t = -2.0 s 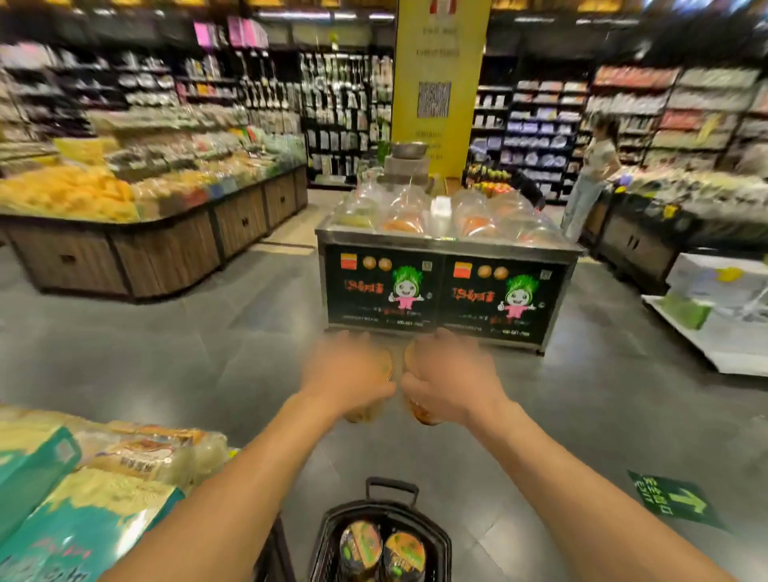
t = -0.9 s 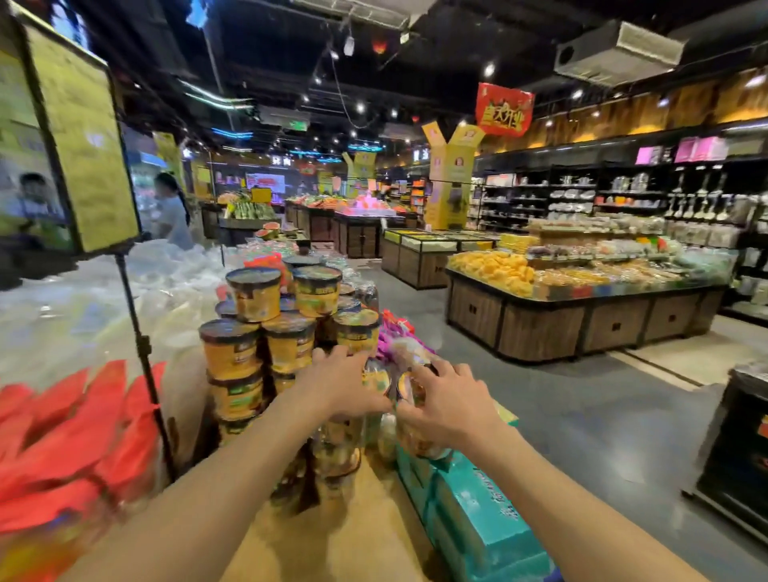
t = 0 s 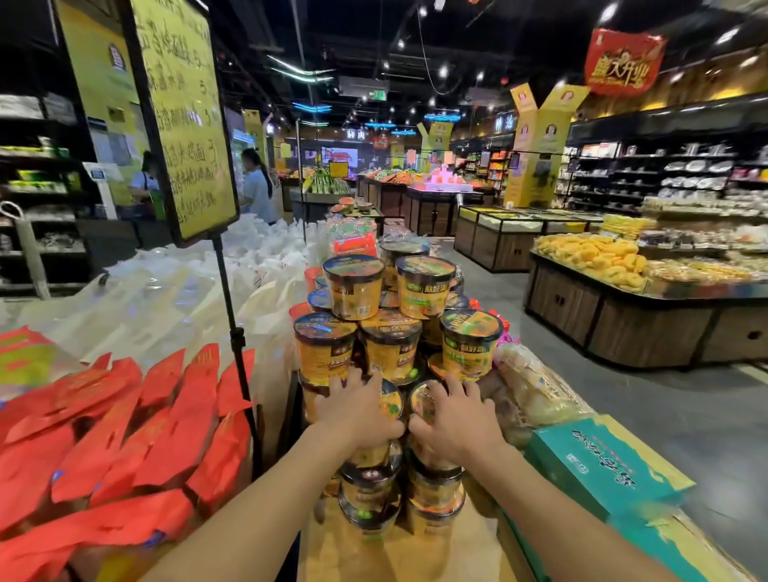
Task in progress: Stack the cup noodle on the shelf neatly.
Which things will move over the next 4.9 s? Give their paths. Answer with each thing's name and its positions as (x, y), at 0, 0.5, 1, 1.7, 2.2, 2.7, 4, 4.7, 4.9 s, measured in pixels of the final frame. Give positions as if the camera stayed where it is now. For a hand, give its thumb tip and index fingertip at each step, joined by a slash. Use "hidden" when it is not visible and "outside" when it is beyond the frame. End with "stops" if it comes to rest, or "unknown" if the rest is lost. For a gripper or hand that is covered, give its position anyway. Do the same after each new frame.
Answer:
left hand: (405, 424)/(379, 366) (407, 426)/(380, 377) (437, 405)/(409, 361) outside outside outside outside outside outside
right hand: (411, 413)/(430, 381) (408, 411)/(429, 378) (446, 406)/(471, 377) outside outside outside outside outside outside

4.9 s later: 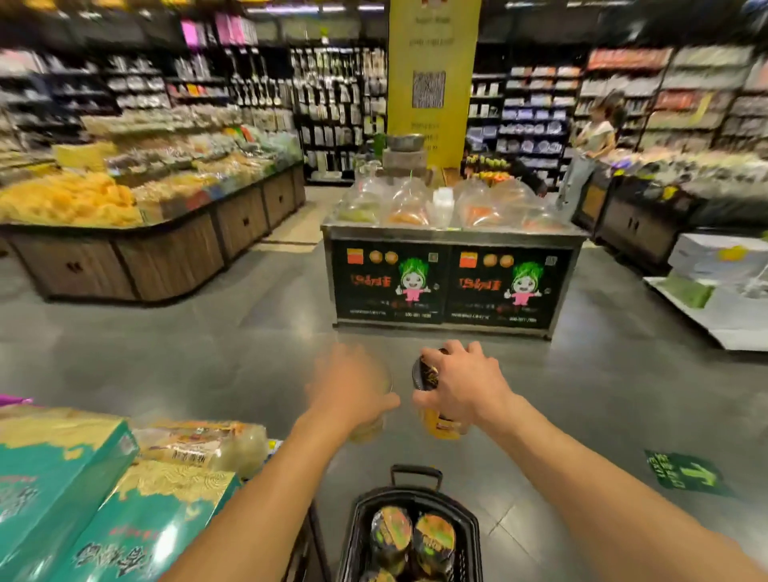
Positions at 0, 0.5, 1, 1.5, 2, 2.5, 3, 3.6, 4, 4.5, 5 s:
yellow cup noodle with black rim: (366, 408) (302, 377) (5, 544) hidden hidden hidden hidden hidden hidden hidden hidden
yellow cup noodle with black rim: (439, 398) (397, 351) (199, 437) outside outside outside outside outside stops
left hand: (401, 396)/(361, 348) (345, 356)/(285, 310) (94, 474)/outside unknown
right hand: (410, 391)/(425, 353) (359, 345)/(364, 293) (128, 466)/(135, 383) unknown

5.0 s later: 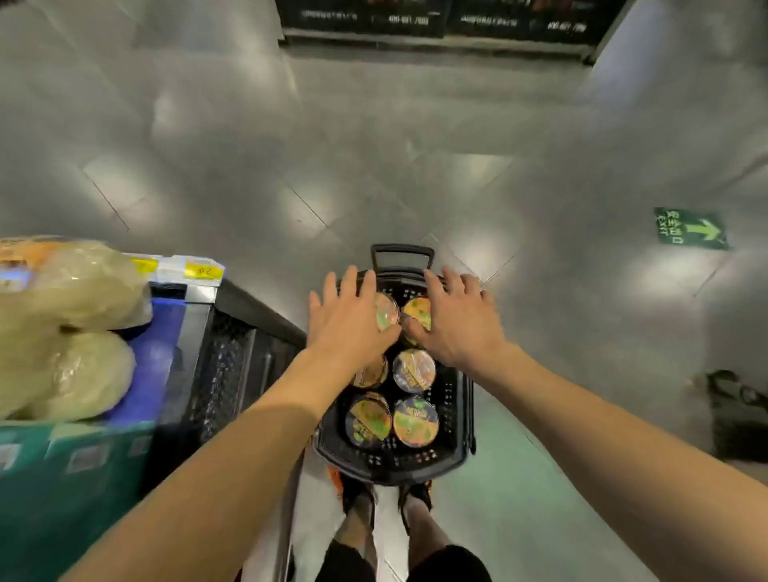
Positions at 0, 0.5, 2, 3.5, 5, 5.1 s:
yellow cup noodle with black rim: (382, 312) (380, 314) (363, 210) hidden hidden hidden
yellow cup noodle with black rim: (419, 317) (418, 316) (481, 200) hidden outside outside
left hand: (400, 321)/(368, 265) (398, 333)/(377, 291) (446, 204)/(350, 76) unknown
right hand: (405, 310)/(431, 268) (401, 328)/(421, 288) (427, 192)/(482, 82) unknown

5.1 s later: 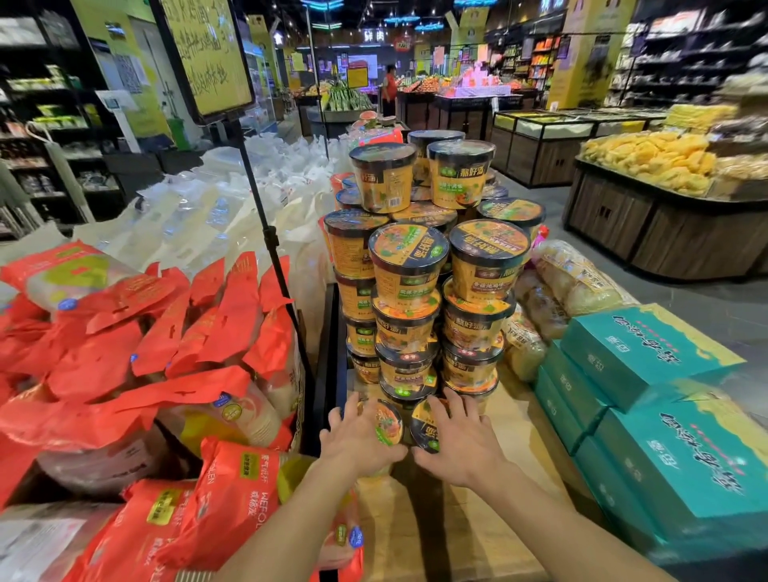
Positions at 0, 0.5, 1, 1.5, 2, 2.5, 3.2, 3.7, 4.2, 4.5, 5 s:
left hand: (407, 447)/(373, 392) (433, 417)/(406, 366) (663, 545)/(639, 441) outside outside outside outside outside outside outside outside
right hand: (413, 446)/(432, 390) (453, 422)/(484, 373) (716, 575)/outside outside outside outside outside outside outside outside outside

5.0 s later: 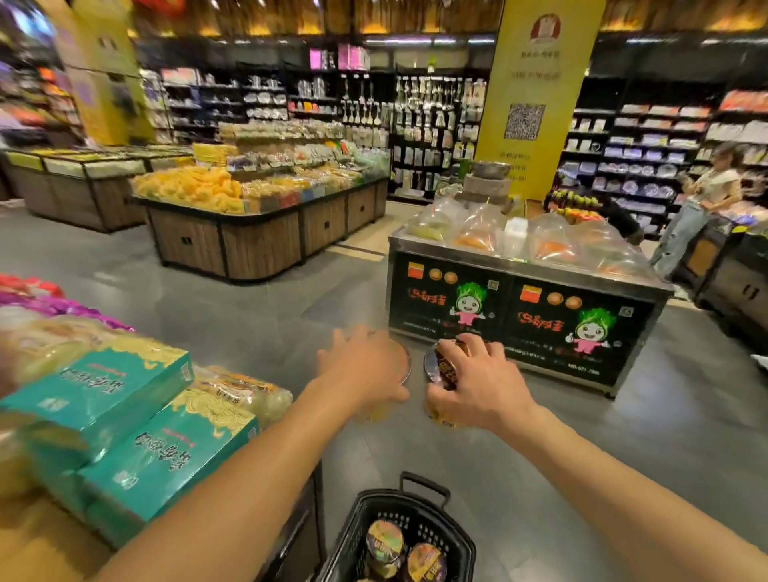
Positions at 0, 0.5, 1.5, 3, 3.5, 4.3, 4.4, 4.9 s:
yellow cup noodle with black rim: (382, 378) (248, 420) outside outside stops
yellow cup noodle with black rim: (446, 382) (337, 394) outside outside stops
left hand: (410, 394)/(387, 333) (289, 437)/(236, 366) outside outside (244, 447)/(237, 382) (395, 486)/(389, 446) (392, 510)/(387, 469) outside
right hand: (424, 381)/(440, 336) (308, 402)/(309, 341) outside outside (277, 432)/(317, 378) (399, 486)/(423, 466) (397, 508)/(421, 489) outside

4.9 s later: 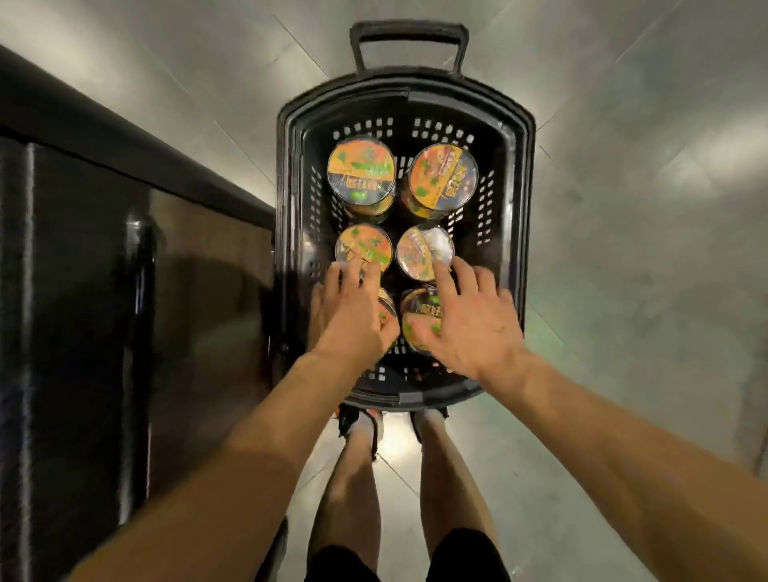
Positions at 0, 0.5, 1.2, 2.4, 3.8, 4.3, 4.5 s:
yellow cup noodle with black rim: (370, 317) (372, 327) (373, 287) hidden hidden hidden hidden
yellow cup noodle with black rim: (430, 318) (425, 320) (437, 282) hidden hidden hidden hidden
left hand: (396, 316)/(372, 255) (401, 350)/(374, 282) (404, 315)/(372, 229) unknown
right hand: (409, 313)/(441, 259) (405, 346)/(428, 286) (408, 311)/(438, 229) unknown

